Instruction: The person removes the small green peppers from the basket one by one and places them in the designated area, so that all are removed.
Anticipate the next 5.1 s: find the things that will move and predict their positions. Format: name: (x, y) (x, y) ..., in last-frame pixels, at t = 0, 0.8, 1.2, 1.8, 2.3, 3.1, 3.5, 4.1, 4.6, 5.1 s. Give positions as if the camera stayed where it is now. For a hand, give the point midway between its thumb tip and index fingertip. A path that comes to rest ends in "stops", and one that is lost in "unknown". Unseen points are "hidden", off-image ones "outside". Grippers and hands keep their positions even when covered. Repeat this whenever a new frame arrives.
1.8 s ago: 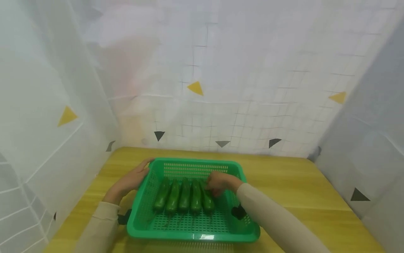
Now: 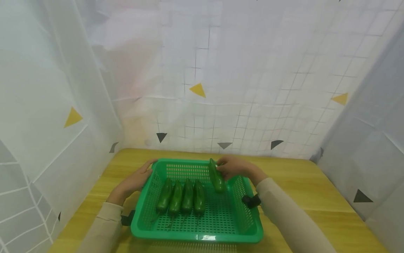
small green pepper: (217, 176) (231, 171) (239, 168) (254, 167) (258, 171) (259, 183) (259, 188) (258, 191) stops
right hand: (220, 169) (234, 162) (243, 160) (257, 159) (260, 164) (263, 176) (262, 181) (263, 183) (265, 183) (260, 167)

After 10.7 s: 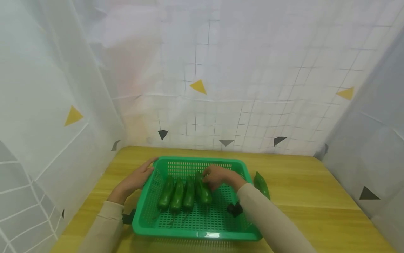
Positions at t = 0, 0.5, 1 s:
small green pepper: (203, 189) (206, 181) (209, 176)
right hand: (207, 180) (210, 171) (214, 166)

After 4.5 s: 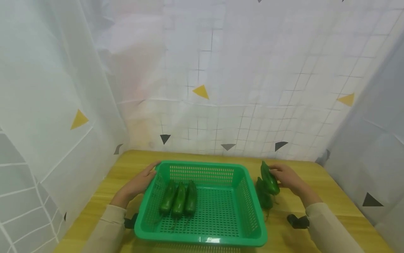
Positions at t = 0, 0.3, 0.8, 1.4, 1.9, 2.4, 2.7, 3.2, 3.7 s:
small green pepper: (269, 179) (272, 183) (276, 188) (274, 192) (274, 192) (274, 192) (274, 192) (274, 192) hidden
right hand: (272, 170) (276, 174) (281, 179) (280, 184) (283, 175) (268, 160) (261, 156) (252, 150) (236, 148)

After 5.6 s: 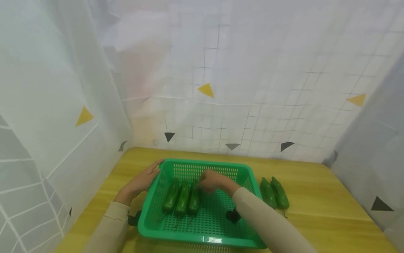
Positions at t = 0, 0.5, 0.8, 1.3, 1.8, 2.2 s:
small green pepper: (194, 197) (194, 198) (195, 198) (198, 196) (200, 186) (204, 183)
right hand: (202, 186) (201, 191) (201, 190) (202, 186) (203, 177) (208, 172)

